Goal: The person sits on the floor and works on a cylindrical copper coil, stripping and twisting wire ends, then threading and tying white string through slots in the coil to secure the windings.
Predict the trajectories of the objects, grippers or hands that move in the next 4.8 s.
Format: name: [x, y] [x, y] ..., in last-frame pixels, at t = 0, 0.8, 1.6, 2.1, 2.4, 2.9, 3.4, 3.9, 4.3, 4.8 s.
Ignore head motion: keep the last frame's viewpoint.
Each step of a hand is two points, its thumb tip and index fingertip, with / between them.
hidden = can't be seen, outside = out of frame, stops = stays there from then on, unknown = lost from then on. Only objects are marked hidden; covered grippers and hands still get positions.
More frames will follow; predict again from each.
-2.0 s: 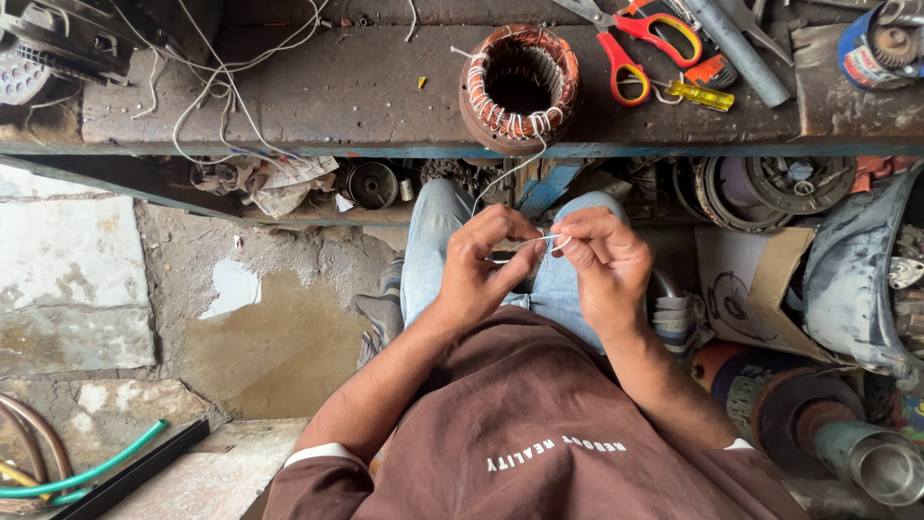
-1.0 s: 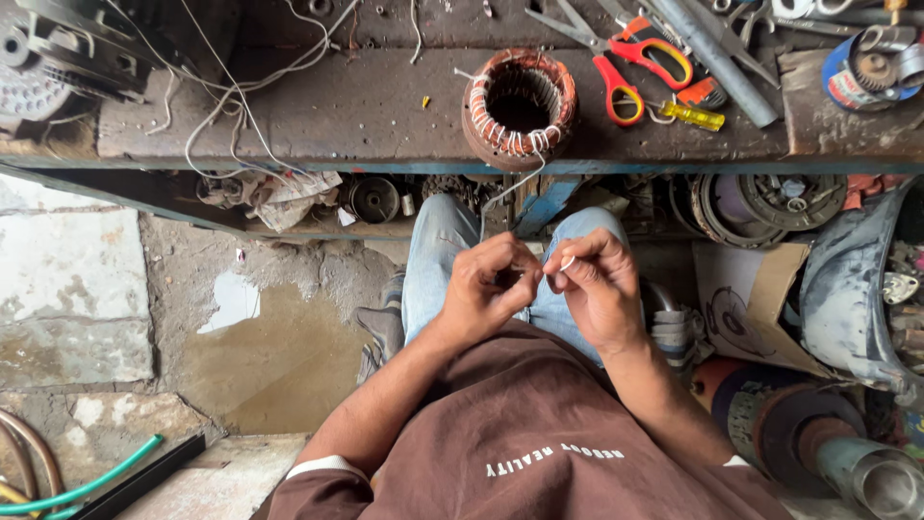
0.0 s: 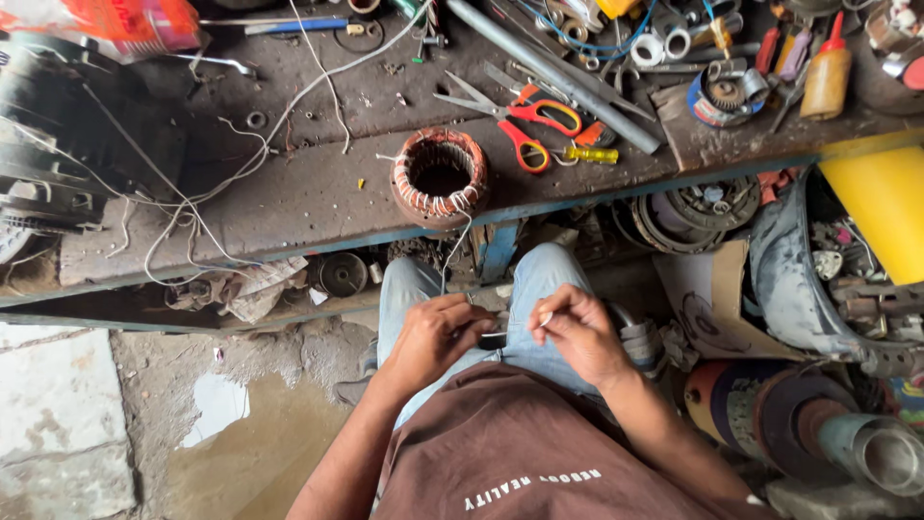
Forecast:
white binding string: [448, 266] [463, 271] [473, 275] [476, 252] [466, 321] [478, 258] [472, 274] [451, 256] [438, 262] [437, 265]
thin copper wire needle: [490, 322] [484, 311] [518, 291] [524, 292] [527, 288] [519, 272] [510, 254] [499, 234] [480, 225] [486, 220]
left hand: [483, 328]/[483, 322] [483, 320]/[477, 314] [468, 284]/[457, 271] [491, 247]/[502, 254] [486, 193]/[462, 218] [444, 195]/[426, 171] [438, 224]/[417, 195] [438, 210]/[407, 198] [438, 208]/[409, 193] [404, 181]/[385, 164]
right hand: [550, 320]/[551, 319] [496, 318]/[491, 306] [533, 298]/[533, 291] [535, 311]/[534, 303] [538, 307]/[537, 299] [585, 281]/[588, 273] [549, 251]/[556, 250] [509, 237]/[523, 247] [492, 242]/[500, 239] [507, 240]/[510, 233]

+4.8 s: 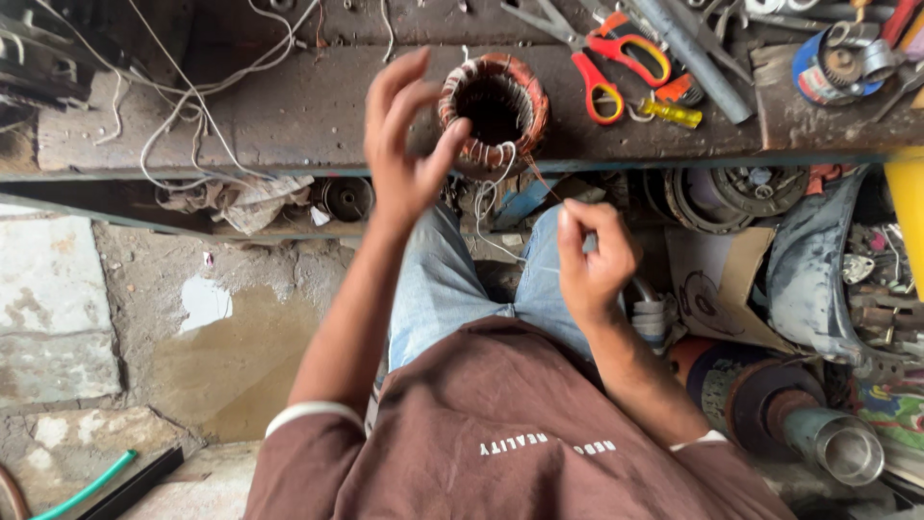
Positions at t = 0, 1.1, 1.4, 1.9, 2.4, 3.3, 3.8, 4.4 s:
white binding string: [481, 227] [509, 258] [510, 268] [506, 293] [499, 227] [465, 224] stops
thin copper wire needle: [546, 185] [530, 276] [533, 279] [535, 278] [545, 273] [544, 274] [548, 277] [541, 273]
left hand: [464, 124]/[443, 99] [491, 242]/[502, 241] [494, 244]/[502, 246] [520, 252]/[531, 256] [533, 279]/[537, 276] [536, 277]/[536, 275] [539, 277]/[541, 283] [532, 278]/[533, 273]
right hand: [565, 212]/[571, 206] [541, 288]/[547, 282] [543, 290]/[549, 285] [543, 290]/[549, 285] [551, 279]/[561, 274] [563, 271]/[575, 262] [549, 276]/[556, 272] [545, 279]/[549, 273]

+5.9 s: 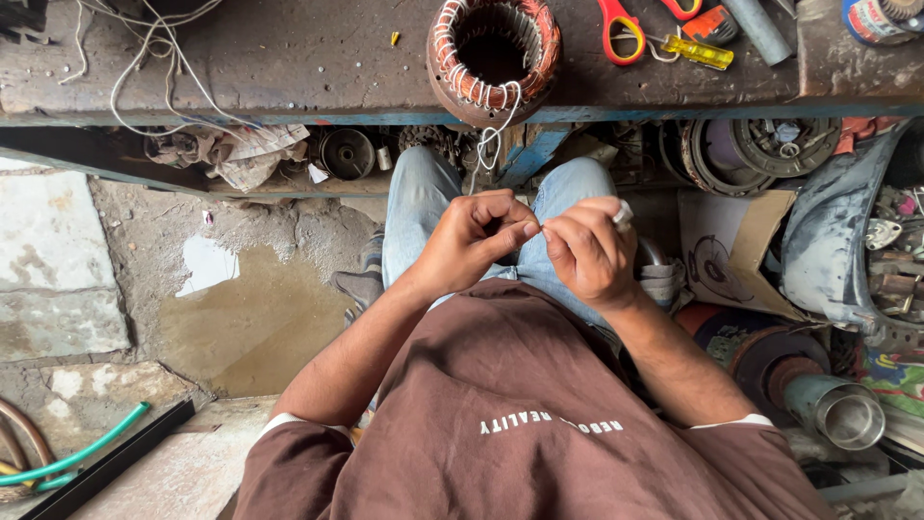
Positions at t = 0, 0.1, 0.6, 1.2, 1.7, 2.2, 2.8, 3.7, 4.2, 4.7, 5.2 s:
white binding string: [478, 168] [479, 167] [457, 157] [465, 164] [469, 163] [466, 164] [451, 165] [477, 167] [462, 162] stops
right hand: [543, 224]/[550, 221] [542, 233]/[552, 228] [544, 233]/[547, 225] [541, 235]/[542, 229] [551, 230]/[543, 241] [545, 227]/[555, 229] [554, 228]/[556, 220] [552, 231]/[550, 228] [548, 229]/[545, 230] [546, 226]/[542, 234] [537, 227]/[544, 222]

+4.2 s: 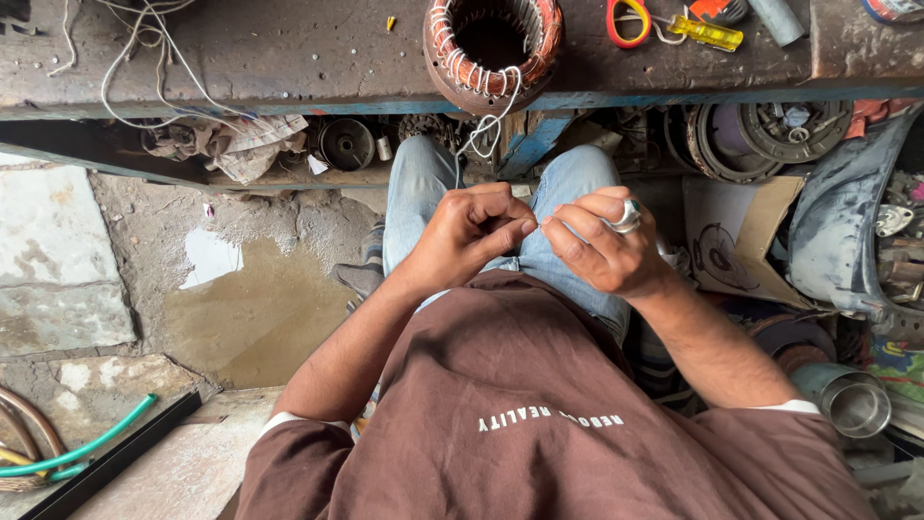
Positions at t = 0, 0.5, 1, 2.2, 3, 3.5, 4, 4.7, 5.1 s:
white binding string: [461, 153] [462, 157] [464, 157] [500, 173] [497, 154] [498, 146] [503, 135] [501, 137] [507, 128]
thin copper wire needle: [540, 224] [535, 219] [537, 219] [570, 191] [552, 143] [556, 123] [530, 106] [525, 83] [475, 3]
left hand: [528, 227]/[528, 226] [524, 226]/[526, 221] [529, 223]/[529, 222] [478, 144]/[495, 140] [486, 116]/[473, 100] [475, 115]/[465, 100] [525, 37]/[502, 31] [505, 24]/outside outside
right hand: [549, 220]/[547, 221] [548, 217]/[544, 225] [538, 219]/[545, 213] [589, 201]/[591, 205] [587, 161]/[591, 167] [590, 136]/[596, 145] [534, 114]/[540, 116] [535, 127]/[545, 99] [533, 162]/[567, 118]

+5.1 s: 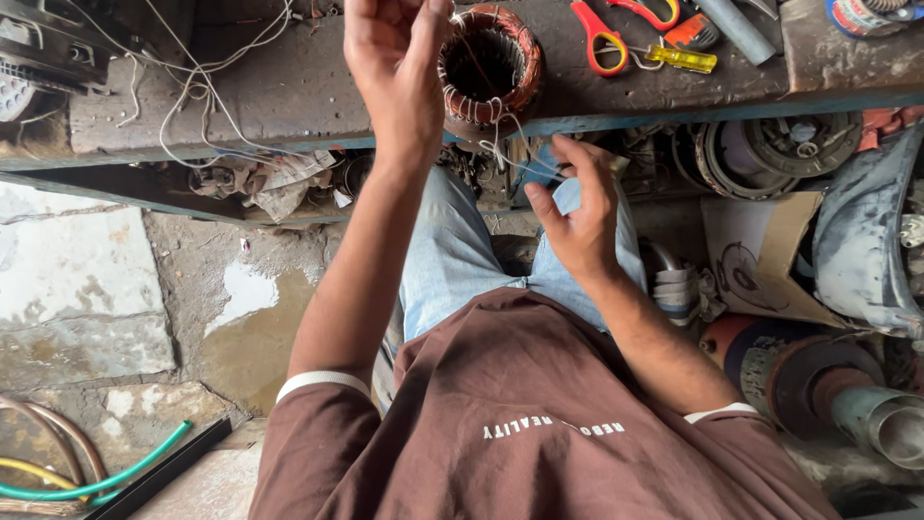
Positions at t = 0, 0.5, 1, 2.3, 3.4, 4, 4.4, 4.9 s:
white binding string: [502, 156] [515, 178] [500, 176] [572, 210] [577, 209] [535, 202] [498, 216] [487, 185]
thin copper wire needle: [468, 51] hidden hidden hidden hidden hidden [503, 261] [547, 247]
left hand: outside [625, 325]/[627, 315] [558, 308]/[567, 304] [481, 192]/[458, 169] [483, 234]/[466, 224] [548, 302]/[542, 323] [497, 230]/[505, 269] [539, 254]/[545, 248]
right hand: [531, 186]/[561, 145] [537, 185]/[563, 133] [494, 229]/[475, 193] [632, 222]/[613, 238] [621, 222]/[603, 220] [547, 250]/[515, 225] [563, 231]/[568, 252] [560, 250]/[563, 226]

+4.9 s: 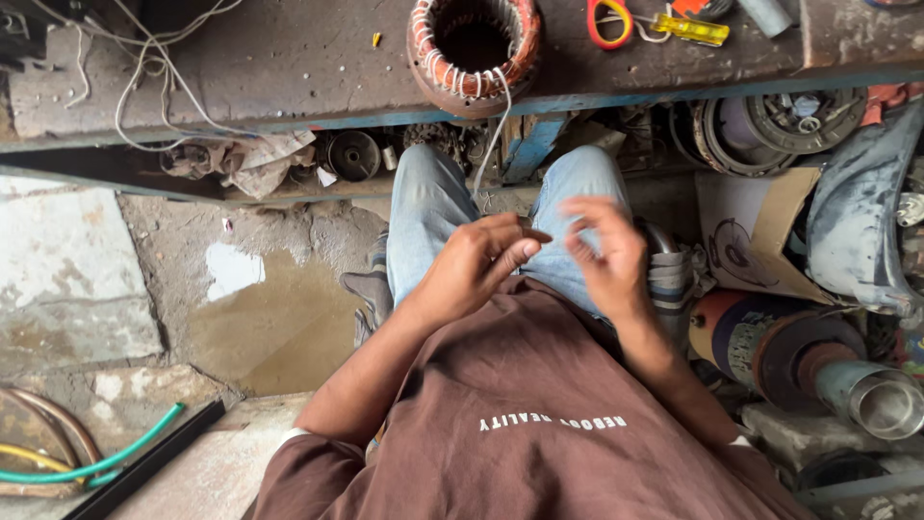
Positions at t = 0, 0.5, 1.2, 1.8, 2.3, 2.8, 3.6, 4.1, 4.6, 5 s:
white binding string: [482, 170] [507, 165] [515, 189] [516, 178] [490, 178] [497, 167] [499, 147] [498, 163] [469, 175] [558, 211]
thin copper wire needle: [546, 238] [530, 231] [593, 222] [560, 113] [553, 95] [542, 91] [532, 101] [482, 19] hidden hidden
left hand: [538, 247]/[544, 239] [485, 179]/[519, 180] [541, 227]/[521, 239] [422, 517]/[388, 490] [426, 519]/[436, 498] [504, 365]/[494, 305] [499, 28]/[499, 9] outside [415, 258]/[394, 244] [457, 261]/[457, 255]
right hand: [559, 239]/[564, 214] [534, 241]/[536, 234] [624, 223]/[614, 227] [627, 142]/[624, 145] [617, 117]/[613, 121] [606, 118]/[600, 120] [541, 121]/[544, 124] [546, 145]/[559, 117] [536, 199]/[517, 184] [677, 245]/[616, 208]

